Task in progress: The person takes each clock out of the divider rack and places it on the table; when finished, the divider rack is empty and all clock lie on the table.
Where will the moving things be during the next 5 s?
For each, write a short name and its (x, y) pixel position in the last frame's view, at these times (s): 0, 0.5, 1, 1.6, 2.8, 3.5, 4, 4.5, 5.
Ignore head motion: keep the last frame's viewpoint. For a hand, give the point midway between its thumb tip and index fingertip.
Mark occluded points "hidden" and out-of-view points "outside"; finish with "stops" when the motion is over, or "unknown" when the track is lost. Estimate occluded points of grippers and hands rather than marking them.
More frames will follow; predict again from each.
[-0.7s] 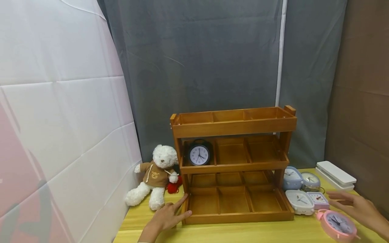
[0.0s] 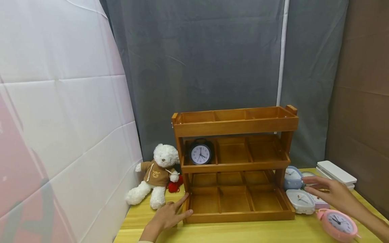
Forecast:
black twin-bell alarm clock: (201, 154) (201, 154) (201, 154) (201, 154) (201, 154) (201, 154) (199, 155) (202, 152) (214, 157)
right hand: (294, 184) (280, 181) (265, 177) (246, 170) (211, 151) (194, 146) (191, 147) (195, 142) (208, 147)

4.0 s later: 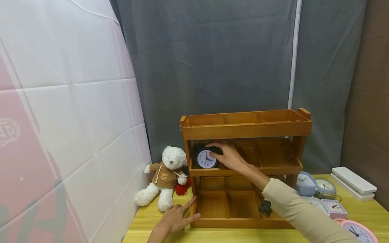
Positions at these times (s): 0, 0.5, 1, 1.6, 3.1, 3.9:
black twin-bell alarm clock: (207, 158) (210, 155) (223, 161) (252, 174) (324, 231) hidden
right hand: (199, 150) (203, 146) (216, 151) (246, 163) (313, 216) unknown

